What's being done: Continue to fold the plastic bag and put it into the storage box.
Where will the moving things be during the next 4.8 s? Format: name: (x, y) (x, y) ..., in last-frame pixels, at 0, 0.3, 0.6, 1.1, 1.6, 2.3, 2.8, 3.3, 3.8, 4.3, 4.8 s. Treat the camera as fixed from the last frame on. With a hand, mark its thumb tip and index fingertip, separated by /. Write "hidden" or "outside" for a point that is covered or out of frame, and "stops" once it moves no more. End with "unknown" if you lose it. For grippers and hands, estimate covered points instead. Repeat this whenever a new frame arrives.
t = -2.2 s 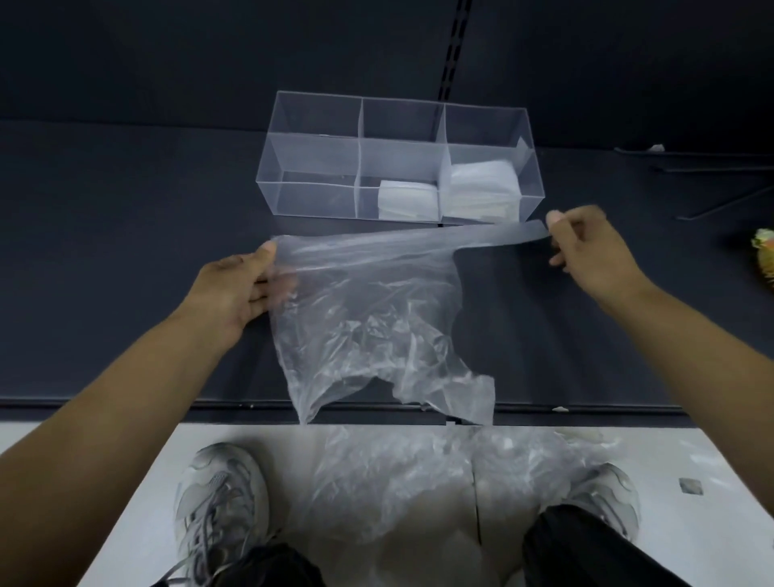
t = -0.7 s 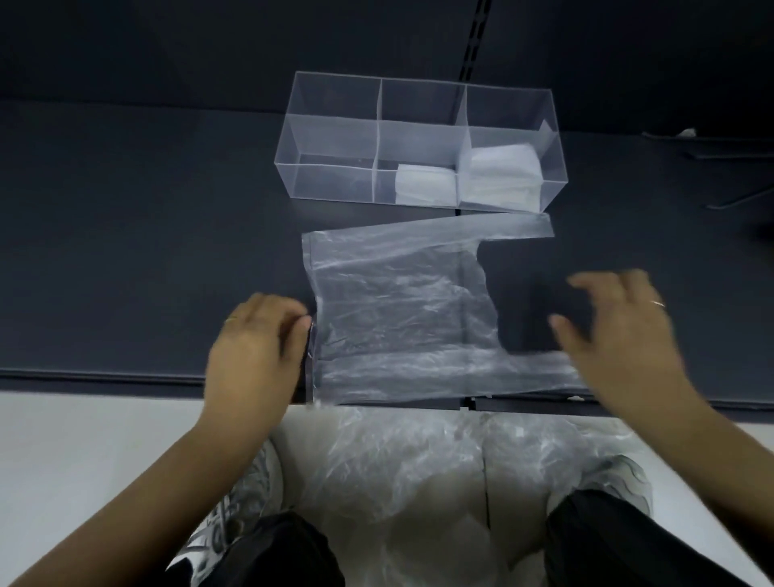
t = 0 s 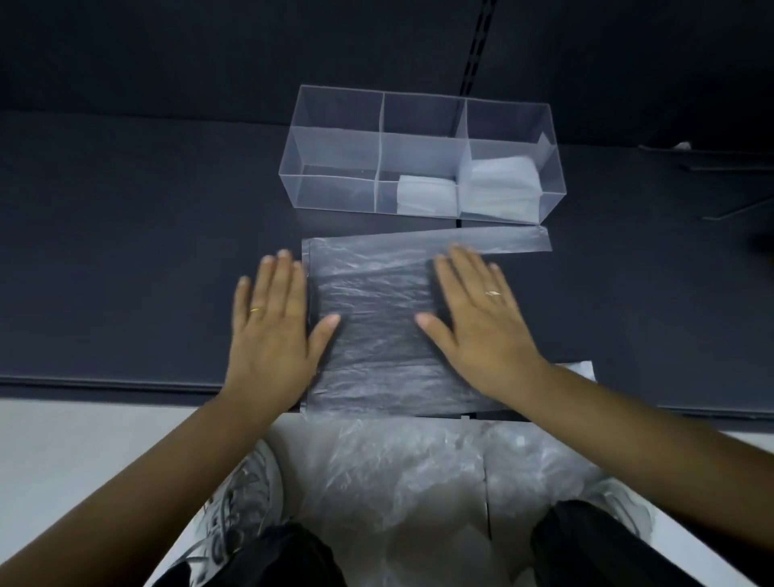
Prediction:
translucent plastic bag: (393, 321) (402, 320) (404, 319) (380, 327) (383, 303) (381, 290) (369, 290) (379, 291) (385, 287) (411, 309) (406, 303)
left hand: (337, 312)/(296, 266) (358, 298)/(334, 243) (361, 356)/(343, 295) (321, 401)/(327, 399) (262, 294)/(271, 298) (274, 254)/(275, 253) (338, 316)/(311, 254) (343, 328)/(299, 250) (393, 363)/(386, 292) (377, 358)/(397, 335) (320, 314)/(334, 308)
right hand: (419, 309)/(441, 251) (443, 276)/(460, 232) (519, 286)/(549, 246) (433, 407)/(434, 404) (548, 306)/(545, 319) (520, 245)/(526, 263) (401, 278)/(392, 240) (440, 281)/(452, 235) (457, 327)/(459, 325) (438, 381)/(444, 296) (463, 303)/(457, 306)

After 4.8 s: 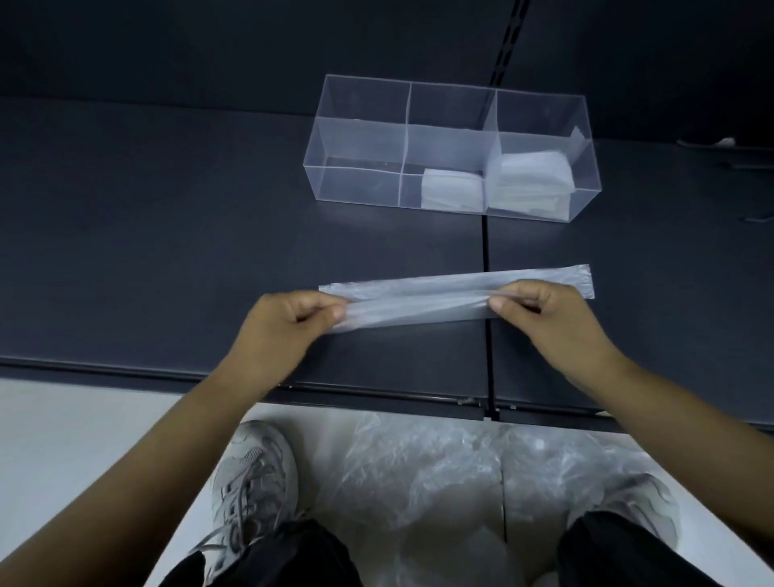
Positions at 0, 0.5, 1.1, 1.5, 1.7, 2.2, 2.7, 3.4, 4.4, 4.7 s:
translucent plastic bag: (429, 300) (436, 296) (446, 292) (450, 295) (450, 296) (461, 327) (452, 323) (456, 327) (434, 318) (429, 328)
left hand: (342, 309)/(356, 303) (412, 339)/(402, 290) (413, 359)/(394, 296) (412, 359)/(391, 299) (412, 359)/(391, 300) (431, 362)/(424, 301) (505, 422)/(483, 343) (504, 422)/(488, 341) (439, 308)/(463, 298) (371, 261)/(388, 267)
right hand: (488, 302)/(483, 305) (484, 283)/(488, 292) (408, 341)/(414, 280) (559, 304)/(577, 258) (571, 277)/(574, 264) (583, 378)/(571, 367) (568, 374)/(592, 358) (582, 393)/(573, 377) (479, 347)/(474, 336) (479, 348)/(481, 340)

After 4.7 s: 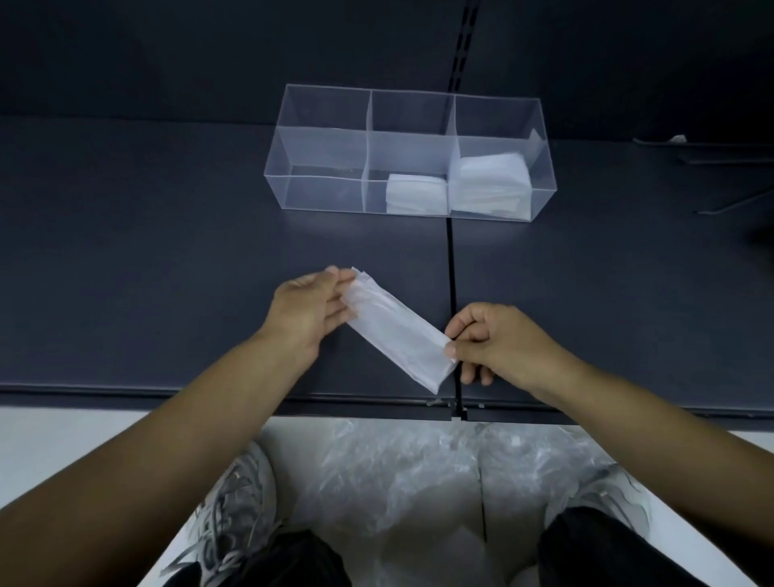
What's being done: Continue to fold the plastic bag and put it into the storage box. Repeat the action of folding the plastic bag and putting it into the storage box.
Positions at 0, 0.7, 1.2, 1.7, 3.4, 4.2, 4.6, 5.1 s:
translucent plastic bag: (397, 332) (380, 303) (378, 301) (379, 299) (399, 239) (413, 189) stops
translucent plastic bag: (435, 559) (435, 559) (435, 559) (435, 559) (435, 559) (435, 559) (435, 559) (425, 586)
left hand: (336, 267)/(353, 273) (412, 338)/(431, 314) (344, 275)/(369, 283) (373, 314)/(354, 274) (352, 261)/(352, 265) (373, 335)/(364, 296) (364, 356)/(350, 301) (365, 356)/(351, 302)
right hand: (445, 349)/(448, 340) (448, 330)/(439, 288) (401, 303)/(404, 303) (397, 290)/(393, 298) (423, 221)/(435, 218) (436, 168)/(452, 150) unknown

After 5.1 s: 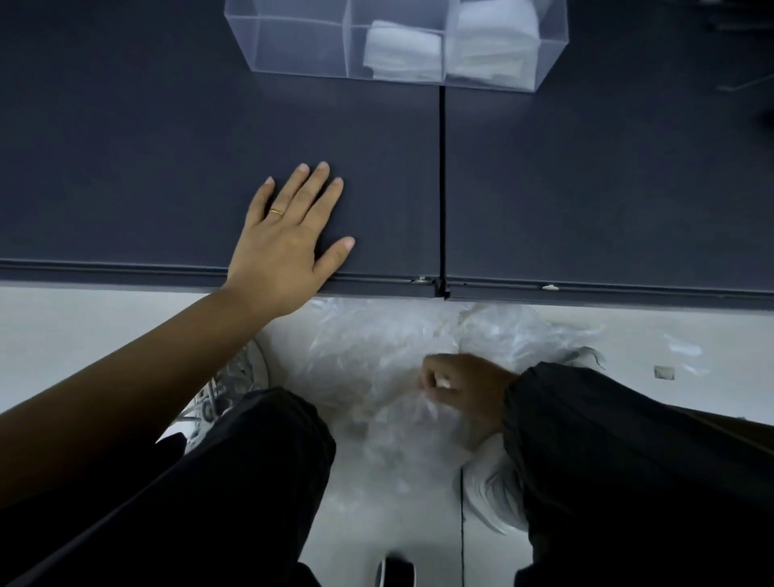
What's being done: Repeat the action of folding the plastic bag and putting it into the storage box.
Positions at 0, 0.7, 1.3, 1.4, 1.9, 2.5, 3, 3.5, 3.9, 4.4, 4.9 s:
translucent plastic bag: (405, 442) (440, 204) (418, 219) (419, 172) (420, 123) (378, 121) (404, 182) (347, 237) (316, 220) (302, 198) (344, 186)
left hand: (349, 234)/(334, 181) (362, 205)/(369, 211) (396, 208)/(407, 214) (342, 174)/(365, 168) (438, 203)/(414, 112) (312, 89)/(312, 120) (267, 82)/(264, 153) (406, 108)/(397, 97) (254, 91)/(257, 120) (213, 85)/(218, 99) (221, 66)/(236, 82)
right hand: (422, 389)/(426, 387) (555, 79)/(536, 89) (505, 196)/(506, 213) (516, 155)/(513, 192) (490, 123)/(470, 169) (502, 119)/(522, 18) (475, 87)/(483, 106) (398, 149)/(403, 127) (474, 138)/(466, 142) (481, 135)/(499, 179) (564, 63)/(561, 63)

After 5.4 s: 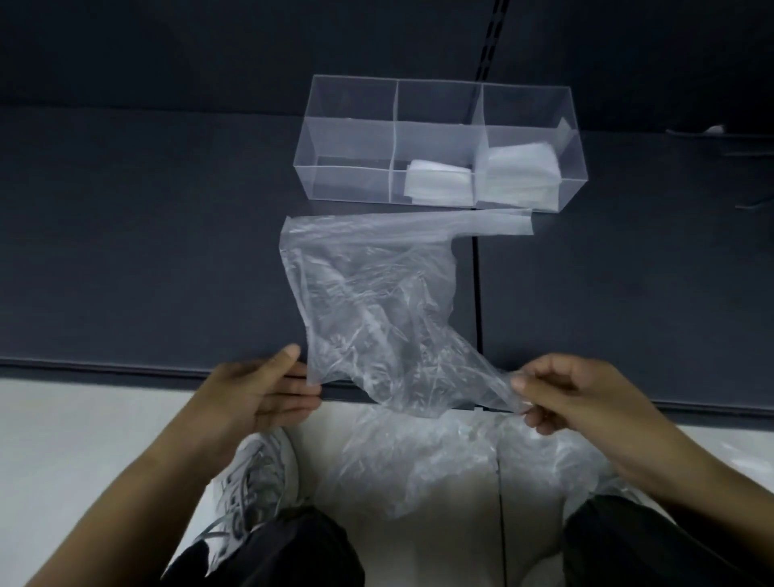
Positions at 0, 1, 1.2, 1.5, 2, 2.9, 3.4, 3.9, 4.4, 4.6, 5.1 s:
translucent plastic bag: (381, 303) (393, 298) (393, 300) (392, 301) (378, 303) (375, 316) (362, 308) (359, 280) (365, 283) (368, 285) (360, 287)
left hand: (299, 349)/(309, 373) (294, 338)/(302, 360) (296, 337)/(300, 355) (254, 327)/(260, 342) (346, 313)/(322, 262) (326, 401)/(335, 387) (253, 331)/(269, 335) (266, 256)/(262, 277) (342, 306)/(319, 255) (347, 316)/(324, 263) (345, 328)/(301, 265)
right hand: (509, 380)/(508, 390) (597, 314)/(576, 351) (549, 350)/(567, 353) (546, 339)/(562, 339) (361, 311)/(373, 254) (394, 394)/(391, 383) (547, 331)/(540, 336) (494, 238)/(504, 252) (493, 242)/(504, 246) (419, 246)/(412, 214) (378, 286)/(385, 238)

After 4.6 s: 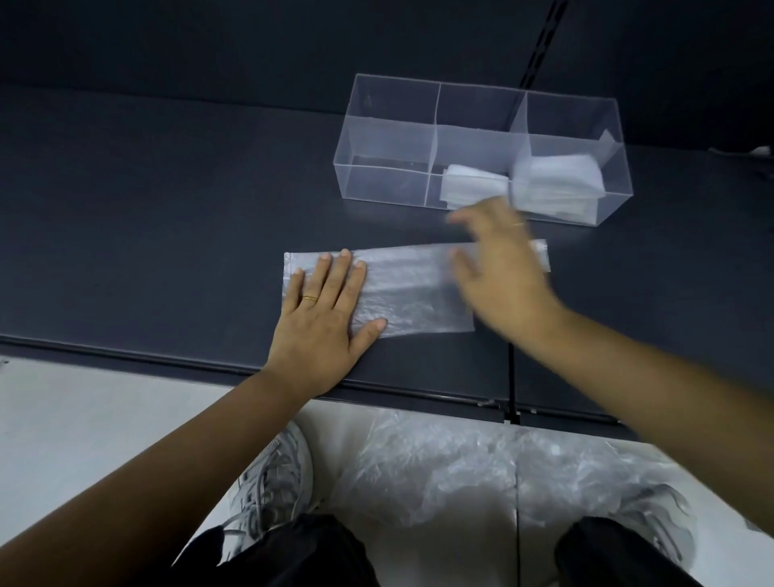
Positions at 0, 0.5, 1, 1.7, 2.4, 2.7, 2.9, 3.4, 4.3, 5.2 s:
translucent plastic bag: (399, 288) (391, 289) (392, 290) (454, 325) (452, 314) (455, 312) (456, 313) (470, 310) stops
left hand: (380, 318)/(357, 263) (378, 331)/(334, 264) (340, 314)/(292, 249) (420, 362)/(436, 339) (354, 310)/(364, 317) (328, 295)/(325, 307) (416, 338)/(409, 309) (420, 365)/(404, 307) (418, 348)/(406, 294) (496, 290)/(521, 287)
right hand: (459, 252)/(453, 220) (411, 290)/(420, 242) (493, 288)/(503, 245) (522, 365)/(528, 366) (517, 314)/(513, 331) (508, 299)/(517, 319) (507, 295)/(518, 316) (420, 363)/(430, 298) (597, 313)/(606, 319) (544, 304)/(506, 332)

